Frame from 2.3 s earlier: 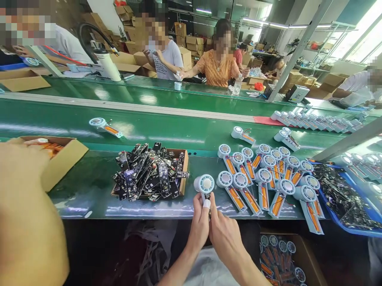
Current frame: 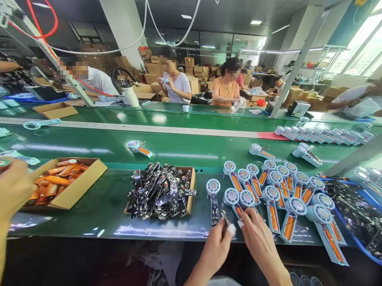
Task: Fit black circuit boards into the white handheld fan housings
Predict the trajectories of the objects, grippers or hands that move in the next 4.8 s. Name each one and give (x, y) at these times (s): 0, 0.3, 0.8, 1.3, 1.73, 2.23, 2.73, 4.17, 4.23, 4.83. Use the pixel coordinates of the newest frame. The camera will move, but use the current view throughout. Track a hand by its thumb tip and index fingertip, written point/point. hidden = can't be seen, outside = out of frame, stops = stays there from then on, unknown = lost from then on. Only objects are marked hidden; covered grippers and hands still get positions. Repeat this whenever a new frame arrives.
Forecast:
white handheld fan housing: (235, 204) (232, 223) stops
black circuit board: (225, 219) (204, 222) (222, 233) (210, 226) (210, 231) (212, 227) (214, 224) (219, 228) stops
left hand: (231, 223)/(233, 228) (209, 226)/(213, 226) (231, 230)/(231, 235) (223, 225)/(223, 218) (218, 224)/(217, 222) unknown
right hand: (247, 223)/(237, 214) (238, 219)/(235, 227) (238, 233)/(228, 224) (232, 239)/(225, 226) (230, 230)/(219, 226) (230, 229)/(221, 228) (228, 228)/(221, 226) (229, 228)/(223, 231) stops

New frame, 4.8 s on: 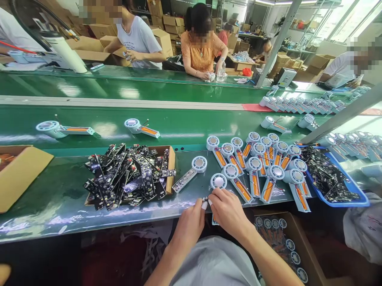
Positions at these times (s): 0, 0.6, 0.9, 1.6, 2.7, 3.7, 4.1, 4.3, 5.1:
black circuit board: (205, 200) (204, 199) (205, 200) (199, 196) (198, 200) (197, 205) (197, 203) (198, 201) (197, 207)
left hand: (199, 208)/(205, 211) (197, 207)/(202, 210) (201, 206)/(205, 211) (198, 205)/(211, 191) (201, 202)/(206, 203) (201, 203)/(207, 196) (202, 203)/(208, 200) (200, 202)/(203, 190) (195, 205)/(206, 192)
right hand: (214, 200)/(209, 205) (216, 199)/(206, 196) (214, 199)/(206, 199) (221, 193)/(215, 193) (211, 199)/(204, 203) (211, 194)/(203, 196) (209, 196)/(205, 199) (215, 195)/(206, 196) (213, 193)/(212, 191)

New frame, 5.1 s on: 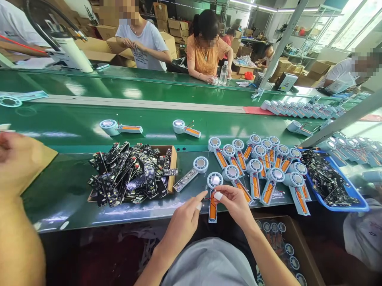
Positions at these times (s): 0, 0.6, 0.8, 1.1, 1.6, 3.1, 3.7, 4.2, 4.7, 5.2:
black circuit board: (198, 207) (198, 204) (206, 199) (204, 200) (206, 200) (228, 213) (222, 216) (222, 206) (220, 201) (214, 195)
left hand: (196, 205)/(207, 192) (202, 202)/(207, 197) (201, 206)/(209, 197) (201, 204)/(211, 199) (204, 201)/(213, 200) (209, 195)/(210, 191) (211, 199)/(213, 199) (218, 203)/(218, 193) (210, 197)/(212, 187) (213, 195)/(214, 188)
right hand: (214, 193)/(213, 192) (215, 198)/(210, 199) (214, 197)/(209, 200) (212, 197)/(206, 198) (212, 197)/(208, 198) (220, 204)/(220, 193) (213, 221)/(218, 229) (220, 199)/(223, 216) (221, 207)/(217, 192) (222, 211)/(215, 188)

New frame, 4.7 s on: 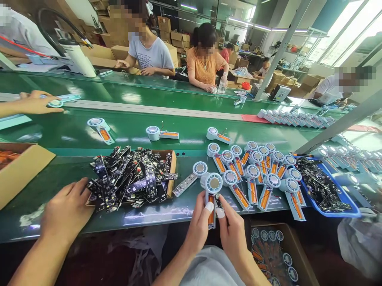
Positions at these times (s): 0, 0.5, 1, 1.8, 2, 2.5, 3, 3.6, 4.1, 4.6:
white handheld fan housing: (192, 177) (192, 177) (197, 172) (199, 141) (205, 121) (214, 125) stops
white handheld fan housing: (213, 195) (211, 192) (214, 186) (212, 139) (213, 121) (223, 126) stops
black circuit board: (218, 206) (213, 200) (219, 195) hidden hidden hidden hidden hidden hidden hidden
white handheld fan housing: (217, 135) (217, 135) (217, 135) (217, 135) (217, 135) (217, 128) (209, 100) (191, 118) (225, 184) (218, 185)
white handheld fan housing: (161, 133) (161, 133) (161, 133) (161, 133) (161, 133) (161, 133) (161, 133) (182, 120) (204, 187) (204, 189)
left hand: (210, 202)/(211, 191) (212, 200)/(213, 193) (198, 184)/(198, 180) (188, 196)/(199, 196) (192, 186)/(201, 190) (165, 176)/(169, 170) (102, 175)/(108, 175) (190, 182)/(196, 191) (187, 183)/(194, 188) (184, 197)/(190, 200)
right hand: (220, 212)/(216, 197) (220, 217)/(213, 193) (222, 207)/(212, 190) (208, 151)/(210, 147) (204, 126)/(208, 123) (226, 134)/(228, 133) (213, 118)/(213, 116) (189, 126)/(194, 127) (207, 190)/(213, 195) (210, 194)/(212, 194)

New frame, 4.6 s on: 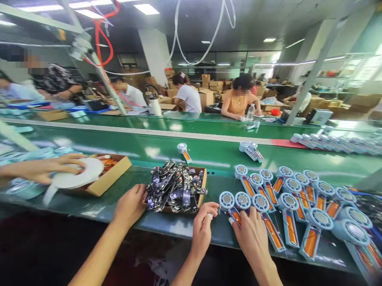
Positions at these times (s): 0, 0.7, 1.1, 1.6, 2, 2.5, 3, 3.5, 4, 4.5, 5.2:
white handheld fan housing: (245, 207) (238, 202) stops
white handheld fan housing: (230, 209) (228, 210) (228, 210) (229, 210) (227, 207) (225, 213) (224, 215) (224, 215) (223, 219) stops
black circuit board: hidden hidden hidden (189, 183) (213, 229) (209, 230) (208, 230) (215, 226) (208, 228) (207, 227) (217, 230)
left hand: (211, 213)/(217, 218) (206, 214)/(210, 220) (186, 201)/(188, 197) (186, 186)/(185, 191) (211, 224)/(208, 221) (213, 244)/(212, 231) (205, 236)/(206, 241) (226, 225)/(223, 227) (220, 226)/(220, 236) (215, 227)/(216, 230) (212, 237)/(220, 234)
right hand: (237, 218)/(239, 219) (237, 222)/(237, 205) (247, 224)/(246, 205) (247, 238)/(244, 220) (235, 222)/(227, 220) (231, 220)/(223, 219) (231, 227)/(220, 223) (230, 225)/(222, 225) (226, 231)/(215, 230) (227, 230)/(218, 228) (227, 232)/(221, 237)

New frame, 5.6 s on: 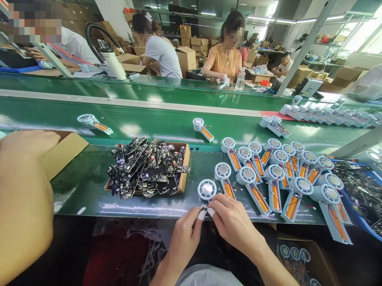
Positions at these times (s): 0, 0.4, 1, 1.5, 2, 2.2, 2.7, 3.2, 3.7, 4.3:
black circuit board: (204, 208) (204, 208) (203, 206) (195, 208) (195, 208) (196, 206) (199, 206) (197, 207) (194, 216) (197, 209)
left hand: (200, 213)/(208, 216) (197, 215)/(209, 210) (199, 210)/(211, 209) (196, 208)/(202, 205) (191, 211)/(194, 199) (192, 213)/(200, 209) (198, 210)/(203, 207) (197, 209)/(197, 198) (196, 212)/(203, 205) (199, 211)/(206, 208)
right hand: (215, 209)/(209, 213) (215, 209)/(209, 213) (212, 205)/(204, 207) (225, 211)/(215, 205) (207, 202)/(196, 198) (205, 202)/(198, 199) (208, 207)/(200, 206) (211, 204)/(202, 205) (212, 204)/(205, 209) (211, 201)/(202, 203)

